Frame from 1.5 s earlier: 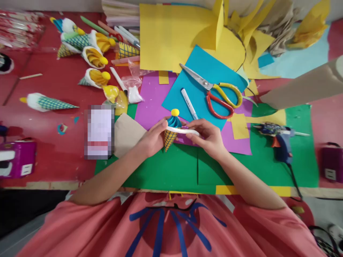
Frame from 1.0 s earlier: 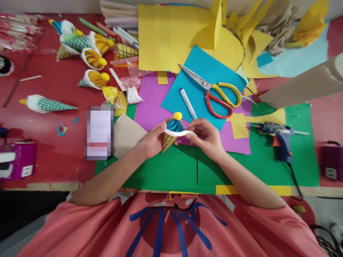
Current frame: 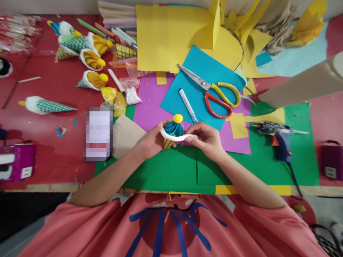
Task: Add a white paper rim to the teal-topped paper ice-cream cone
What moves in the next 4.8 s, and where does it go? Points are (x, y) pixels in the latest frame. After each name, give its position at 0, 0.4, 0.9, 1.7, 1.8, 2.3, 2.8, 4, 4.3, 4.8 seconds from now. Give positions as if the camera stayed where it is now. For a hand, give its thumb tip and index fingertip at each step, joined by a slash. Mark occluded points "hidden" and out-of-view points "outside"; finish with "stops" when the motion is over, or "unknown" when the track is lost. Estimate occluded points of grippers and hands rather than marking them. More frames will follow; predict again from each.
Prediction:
teal-topped yellow paper ice-cream cone: (173, 133) (174, 135) (173, 139) (182, 131) (182, 131) (171, 131) (174, 133) (170, 122) (169, 124) (169, 128)
white rim strip: (176, 138) (175, 144) (172, 151) (173, 137) (172, 137) (166, 138) (171, 145) (177, 125) (180, 125) (181, 124)
left hand: (163, 121)/(177, 122) (165, 116)/(179, 125) (167, 119)/(176, 132) (159, 127)/(171, 118) (165, 138)/(172, 117) (159, 128)/(171, 114) (162, 132)/(176, 119) (168, 128)/(160, 104) (174, 129)/(172, 117) (171, 129)/(170, 125)
right hand: (184, 139)/(186, 135) (180, 150)/(188, 138) (180, 152)/(183, 135) (180, 146)/(186, 126) (179, 146)/(186, 125) (183, 145)/(188, 134) (185, 142)/(187, 134) (196, 125)/(194, 124) (199, 120)/(197, 121) (200, 120)/(192, 116)

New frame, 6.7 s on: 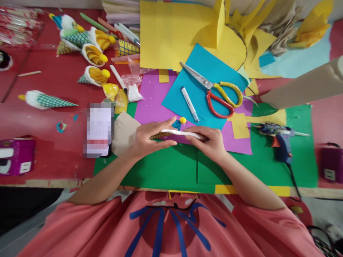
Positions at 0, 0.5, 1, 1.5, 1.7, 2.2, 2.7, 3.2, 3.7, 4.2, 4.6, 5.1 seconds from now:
teal-topped yellow paper ice-cream cone: (170, 128) (170, 128) (170, 128) (170, 128) (170, 128) (170, 128) (170, 128) (170, 128) (170, 128) (168, 119) (164, 117) (164, 117)
left hand: (176, 143)/(177, 120) (174, 140)/(176, 122) (179, 141)/(181, 134) (177, 139)/(179, 132) (176, 140)/(179, 131) (178, 141)/(180, 127) (179, 142)/(180, 129) (178, 141)/(180, 128) (179, 142)/(180, 129) (176, 139)/(177, 120) (178, 139)/(177, 133) (180, 142)/(178, 134)

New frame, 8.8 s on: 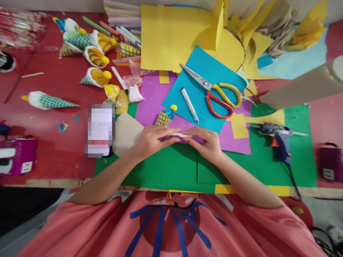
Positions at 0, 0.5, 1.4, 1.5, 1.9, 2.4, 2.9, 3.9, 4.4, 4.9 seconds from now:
white rim strip: (180, 135) (179, 134) (178, 131) (178, 131) (178, 131) (180, 135) (178, 132) (179, 134) (182, 141) (172, 140)
left hand: (178, 140)/(179, 131) (179, 139)/(179, 131) (177, 134)/(175, 130) (177, 134)/(175, 130) (176, 133)/(174, 131) (178, 137)/(177, 134) (177, 136)/(176, 130) (178, 138)/(178, 129) (175, 135)/(172, 128) (169, 137)/(168, 127)
right hand: (184, 138)/(179, 135) (183, 137)/(178, 133) (185, 135)/(180, 130) (184, 138)/(180, 126) (184, 138)/(179, 127) (183, 143)/(180, 128) (184, 138)/(182, 130) (184, 135)/(180, 134) (189, 137)/(166, 139) (179, 149)/(163, 145)

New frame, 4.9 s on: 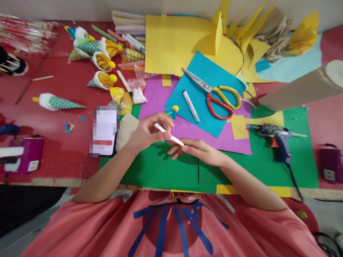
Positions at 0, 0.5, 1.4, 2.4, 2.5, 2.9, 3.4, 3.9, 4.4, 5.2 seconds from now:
teal-topped yellow paper ice-cream cone: (169, 115) (169, 115) (169, 115) (171, 124) (171, 125) (170, 123) (171, 124) (172, 125) (171, 129) (174, 133)
white rim strip: (175, 139) (177, 140) (181, 139) (187, 128) (186, 130) (185, 131) (185, 131) (184, 132) (179, 133) (178, 134)
left hand: (172, 136)/(170, 127) (174, 129)/(170, 124) (178, 138)/(176, 133) (178, 133)/(170, 113) (179, 135)/(174, 117) (182, 133)/(170, 116) (172, 136)/(173, 116) (176, 129)/(176, 119) (169, 120)/(176, 115) (174, 118)/(185, 123)
right hand: (181, 148)/(165, 144) (183, 150)/(166, 138) (183, 143)/(172, 148) (192, 132)/(183, 136) (193, 132)/(183, 138) (191, 132)/(182, 137) (190, 133)/(180, 137) (189, 133)/(180, 139) (186, 134)/(184, 139) (185, 134)/(184, 138)

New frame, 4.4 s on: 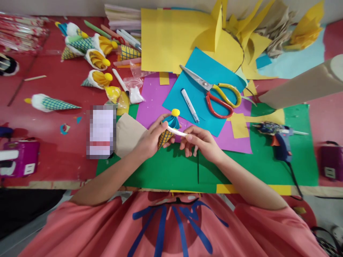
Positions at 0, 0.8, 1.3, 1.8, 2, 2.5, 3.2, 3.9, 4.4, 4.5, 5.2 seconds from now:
teal-topped yellow paper ice-cream cone: (169, 129) (172, 133) (171, 132) (172, 133) (172, 133) (173, 134) (175, 133) (174, 128) (176, 131) stops
left hand: (167, 120)/(174, 114) (172, 118)/(184, 123) (168, 115)/(178, 124) (167, 112)/(183, 125) (166, 113)/(184, 122) (171, 134)/(182, 121) (167, 122)/(178, 124) (170, 116)/(180, 117) (170, 118)/(182, 119) (170, 118)/(182, 119) (168, 118)/(177, 126)
right hand: (184, 135)/(183, 139) (184, 134)/(183, 138) (184, 136)/(187, 135) (183, 137)/(186, 136) (183, 137)/(187, 137) (183, 139)/(183, 139) (184, 139)/(186, 138) stops

